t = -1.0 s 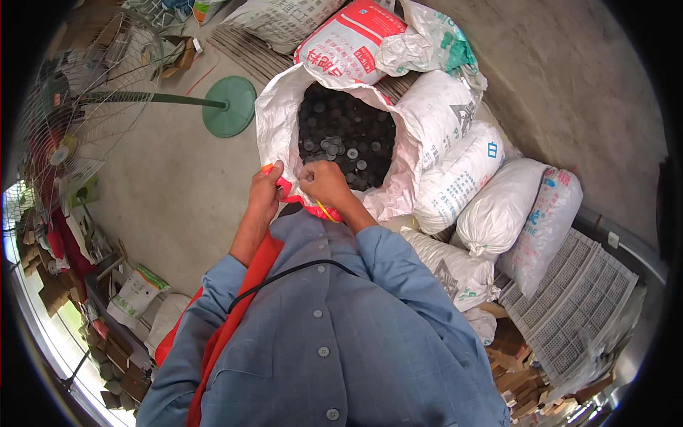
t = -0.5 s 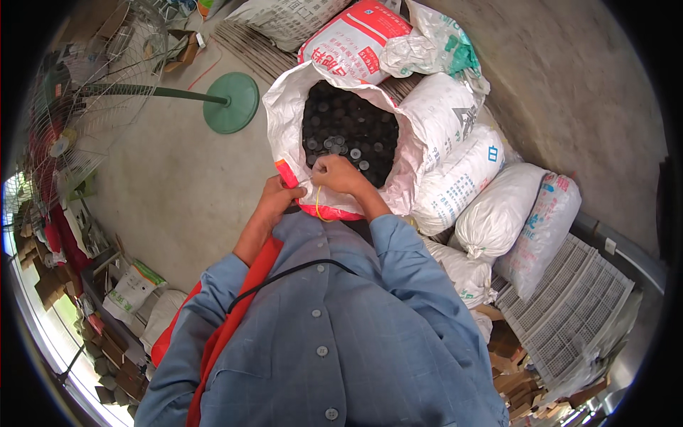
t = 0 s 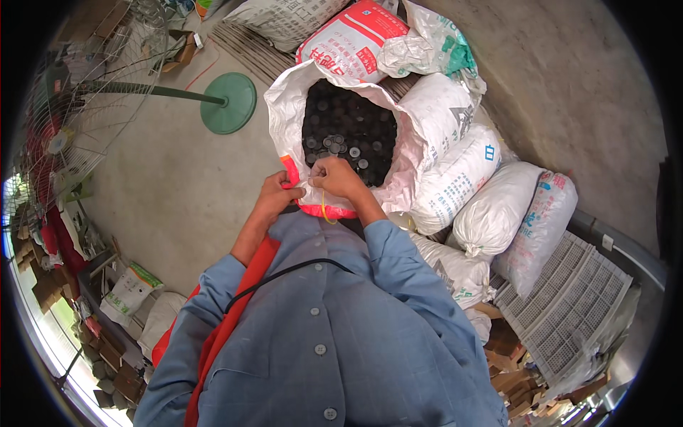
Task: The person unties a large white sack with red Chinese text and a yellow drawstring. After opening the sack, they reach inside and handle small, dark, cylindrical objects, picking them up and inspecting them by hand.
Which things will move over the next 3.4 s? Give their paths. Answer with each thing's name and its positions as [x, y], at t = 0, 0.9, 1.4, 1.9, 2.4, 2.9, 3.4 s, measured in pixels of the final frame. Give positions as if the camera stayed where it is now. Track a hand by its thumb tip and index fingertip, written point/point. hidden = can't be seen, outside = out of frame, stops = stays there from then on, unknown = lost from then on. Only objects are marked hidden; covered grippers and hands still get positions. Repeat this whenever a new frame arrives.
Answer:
yellow drawstring: [323, 207] [325, 190] [355, 193] [358, 210] [366, 194] [416, 237] [403, 262]
left hand: [303, 192]/[302, 180] [304, 178]/[297, 186] [302, 172]/[296, 182] [287, 164]/[290, 172] [275, 158]/[274, 166] [364, 225]/[362, 223] [377, 252]/[371, 255]
right hand: [312, 182]/[316, 178] [324, 154]/[320, 162] [306, 200]/[314, 189] [316, 215]/[319, 215] [317, 202]/[327, 198] [386, 209]/[388, 203] [364, 264]/[365, 251]

